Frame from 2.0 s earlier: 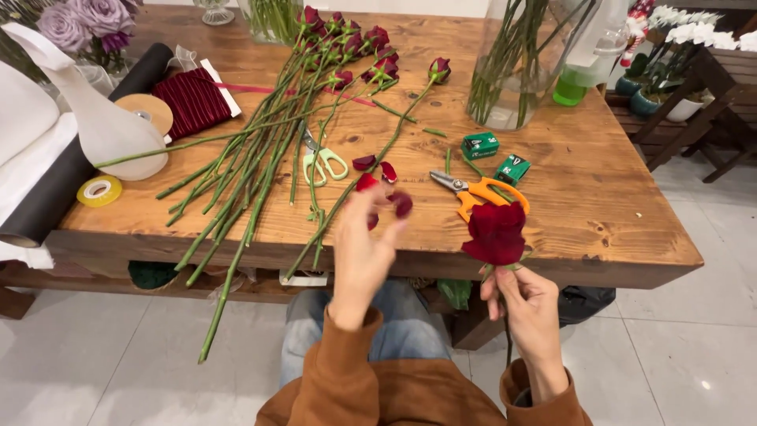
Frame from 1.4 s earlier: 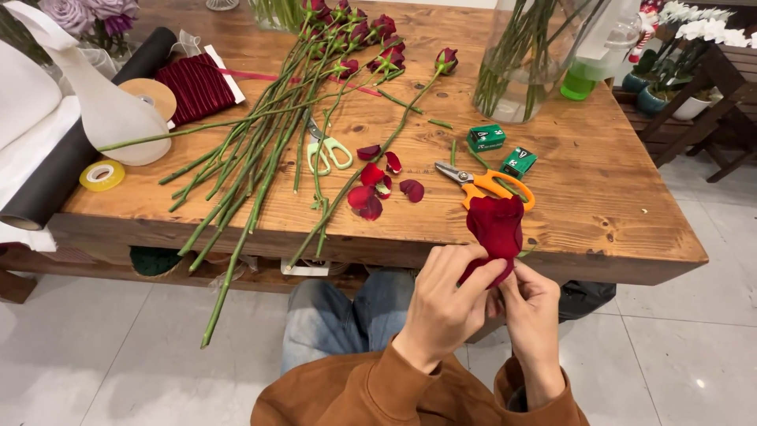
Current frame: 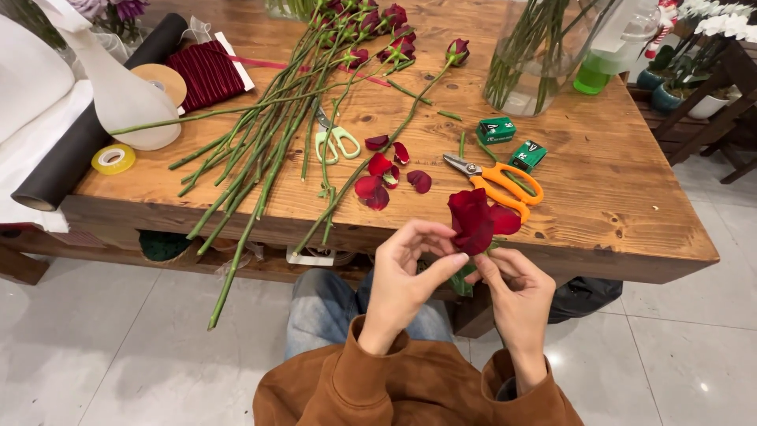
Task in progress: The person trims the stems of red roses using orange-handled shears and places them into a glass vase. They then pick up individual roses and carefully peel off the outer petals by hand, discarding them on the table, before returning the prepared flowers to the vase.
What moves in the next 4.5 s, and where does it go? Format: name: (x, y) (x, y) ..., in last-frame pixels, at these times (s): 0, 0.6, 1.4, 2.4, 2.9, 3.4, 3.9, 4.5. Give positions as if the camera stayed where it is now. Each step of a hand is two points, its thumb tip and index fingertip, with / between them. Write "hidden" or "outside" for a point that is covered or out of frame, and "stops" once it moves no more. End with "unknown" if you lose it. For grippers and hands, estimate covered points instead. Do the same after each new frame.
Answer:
long-stemmed red rose: (474, 226) (472, 218) (482, 221) (480, 226) (475, 228) (505, 232) (504, 235) (500, 229)
left hand: (462, 252)/(449, 232) (474, 251)/(468, 246) (477, 279)/(499, 286) (477, 257)/(485, 258) (473, 270)/(495, 266) (455, 266)/(477, 269) (480, 263)/(487, 256) (492, 260)/(492, 259)
right hand: (477, 256)/(476, 256) (475, 256)/(476, 246) (484, 265)/(488, 261) (485, 260)/(480, 265) (475, 261)/(475, 258) (503, 268)/(493, 276) (502, 259)/(488, 257) (498, 260)/(497, 243)

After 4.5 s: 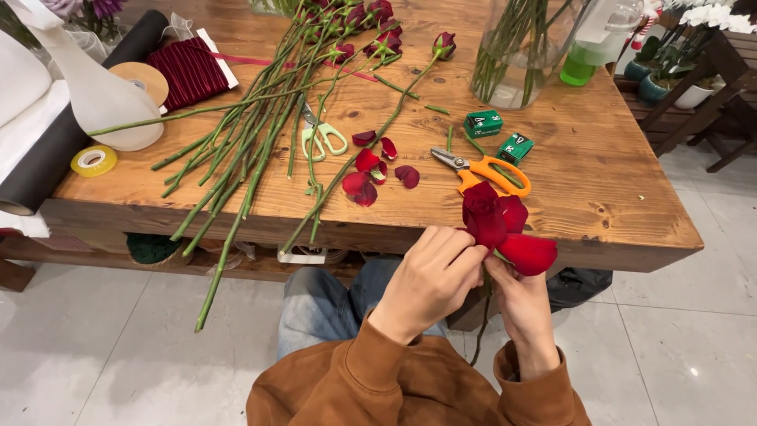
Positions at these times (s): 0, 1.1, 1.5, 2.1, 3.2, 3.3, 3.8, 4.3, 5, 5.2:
long-stemmed red rose: (488, 222) (501, 228) (486, 230) (489, 230) (482, 229) (485, 231) (479, 236) (468, 232) (461, 228) (460, 227)
left hand: (480, 254)/(481, 254) (420, 250)/(441, 258) (457, 239)/(471, 221) (473, 250)/(478, 251) (471, 261)/(494, 268) (468, 264)/(490, 276) (432, 231)/(434, 211) (463, 255)/(456, 240) (453, 248)/(455, 250) (449, 246)/(455, 249)
right hand: (488, 254)/(487, 236) (503, 258)/(497, 264) (484, 261)/(479, 272) (481, 265)/(486, 283) (487, 266)/(487, 277) (489, 263)/(487, 271) (487, 260)/(489, 249) (468, 253)/(473, 238) (455, 261)/(459, 253) (455, 260)/(457, 255)

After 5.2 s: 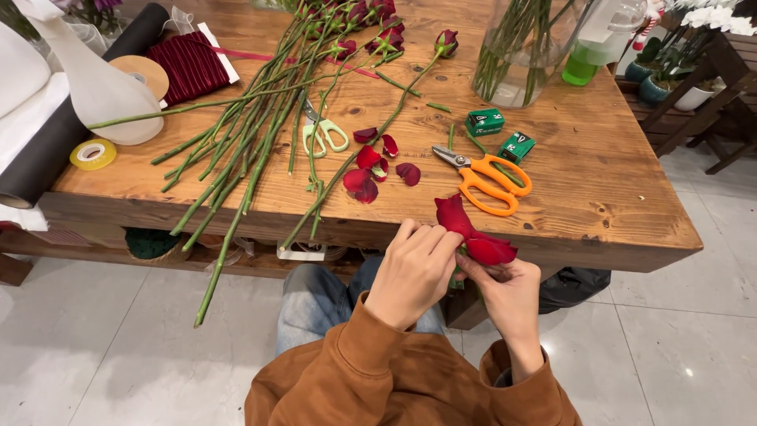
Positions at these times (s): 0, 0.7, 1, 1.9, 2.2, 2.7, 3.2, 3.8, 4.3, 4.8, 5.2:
long-stemmed red rose: (461, 225) (474, 235) (470, 237) (474, 232) (475, 233) (485, 240) (475, 238) (477, 236) (478, 232) (483, 248) (489, 244)
left hand: (450, 243)/(456, 247) (405, 252)/(430, 254) (437, 241)/(449, 214) (459, 245)/(461, 250) (457, 254)/(473, 253) (410, 252)/(432, 259) (447, 241)/(454, 216) (462, 249)/(463, 244) (458, 246)/(468, 250) (462, 275)/(480, 283) (427, 238)/(440, 228)
right hand: (456, 258)/(458, 253) (472, 253)/(475, 260) (465, 254)/(468, 260) (464, 257)/(468, 256) (463, 259)/(468, 256) (467, 256)/(473, 251) (465, 255)/(471, 247) (468, 257)/(475, 246) (473, 258)/(479, 246) (470, 258)/(477, 258) (477, 261)/(483, 262)

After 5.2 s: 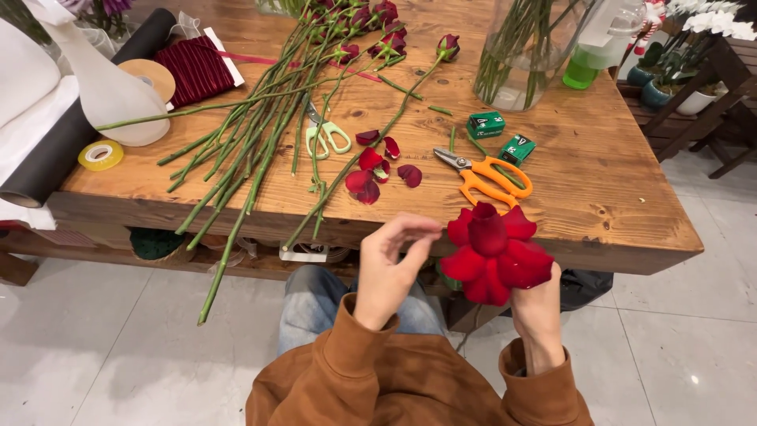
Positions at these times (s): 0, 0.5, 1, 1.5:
long-stemmed red rose: (490, 246) (478, 243) stops
left hand: (428, 240)/(440, 229) (453, 246)/(448, 223) (461, 257)/(462, 246) (461, 253)/(463, 246)

